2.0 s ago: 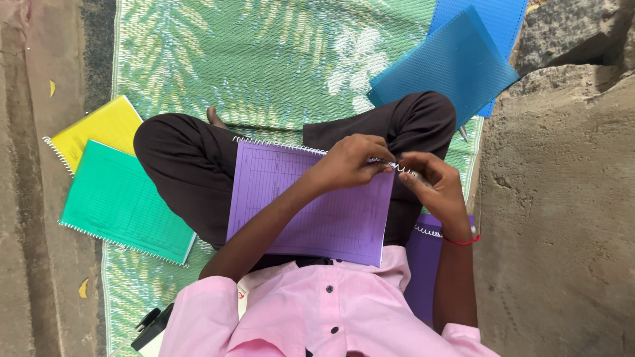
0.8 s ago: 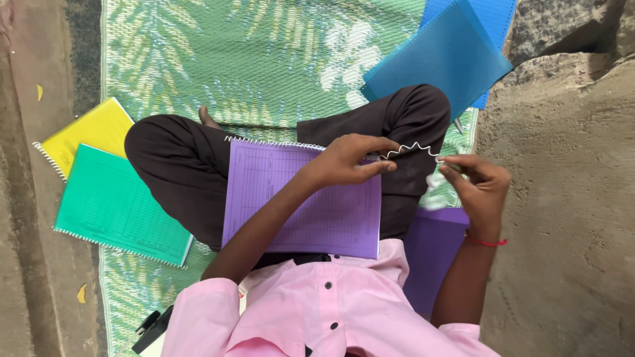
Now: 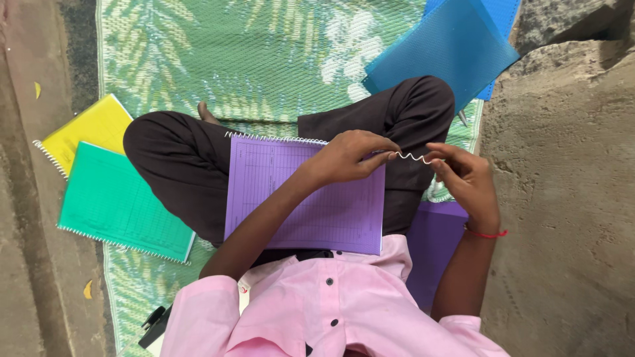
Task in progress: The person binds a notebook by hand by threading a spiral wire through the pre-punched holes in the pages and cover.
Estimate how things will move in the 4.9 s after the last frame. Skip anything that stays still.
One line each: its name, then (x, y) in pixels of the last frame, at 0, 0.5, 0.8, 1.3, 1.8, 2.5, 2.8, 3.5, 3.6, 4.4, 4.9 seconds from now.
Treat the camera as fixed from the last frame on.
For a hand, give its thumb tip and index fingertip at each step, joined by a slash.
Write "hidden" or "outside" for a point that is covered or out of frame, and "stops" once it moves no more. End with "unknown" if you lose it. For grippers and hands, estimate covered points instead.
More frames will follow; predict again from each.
white spiral binding coil: (397, 154) (393, 153) (390, 151) (393, 155) (386, 153) (384, 152) (384, 150) (386, 153) (386, 152) (371, 141) (366, 135)
left hand: (392, 159)/(397, 150) (391, 157)/(393, 151) (388, 156)/(390, 144) (390, 156)/(391, 149) (385, 160)/(388, 148) (384, 159)/(383, 149) (379, 153)/(379, 145) (386, 158)/(389, 148) (387, 158)/(390, 149) (358, 142)/(363, 136) (358, 138)/(363, 129)
right hand: (432, 164)/(431, 147) (400, 154)/(403, 148) (401, 150)/(404, 144) (407, 158)/(411, 153) (391, 161)/(395, 153) (388, 158)/(393, 150) (395, 165)/(401, 147) (396, 161)/(398, 151) (396, 160)/(398, 151) (386, 145)/(385, 127) (370, 139)/(376, 131)

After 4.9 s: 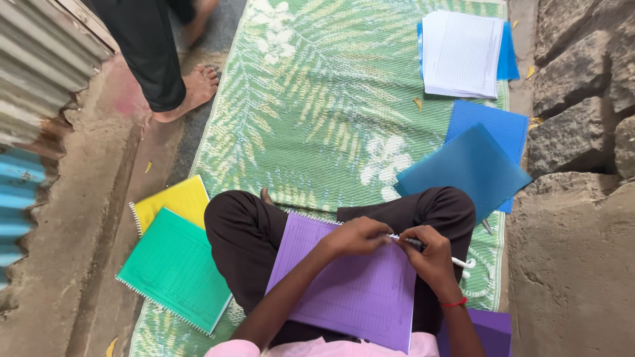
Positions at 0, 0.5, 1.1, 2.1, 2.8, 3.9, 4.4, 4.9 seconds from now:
purple notebook: (342, 282) (342, 283) (348, 279) (347, 253) (302, 160) (348, 153) (403, 269) (379, 261)
white spiral binding coil: (394, 237) (394, 236) (387, 237) (386, 203) (337, 112) (425, 115) (474, 221) (424, 211)
left hand: (387, 239)/(391, 232) (382, 237)/(381, 232) (357, 237)/(358, 228) (330, 198)/(328, 199) (272, 131)/(271, 131) (330, 139)/(333, 135) (344, 190)/(347, 186) (360, 212)/(362, 207)
right hand: (397, 240)/(403, 234) (400, 240)/(403, 233) (401, 239)/(403, 232) (398, 205)/(402, 198) (415, 188)/(415, 177) (442, 156)/(479, 120) (528, 227)/(511, 218) (448, 217)/(449, 211)

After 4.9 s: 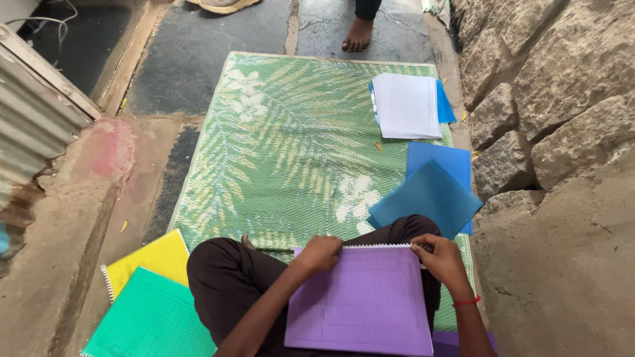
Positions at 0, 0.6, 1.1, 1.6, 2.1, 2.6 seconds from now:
white spiral binding coil: (392, 246) (405, 252) (416, 254) (412, 256) (417, 257) (417, 259)
left hand: (335, 254)/(337, 249) (382, 250)/(380, 248) (412, 255)/(410, 252) (411, 260)/(411, 254) (413, 259)/(415, 253) (414, 260)/(413, 258)
right hand: (412, 248)/(413, 242) (424, 258)/(425, 252) (425, 259)/(426, 253) (424, 260)/(422, 256) stops

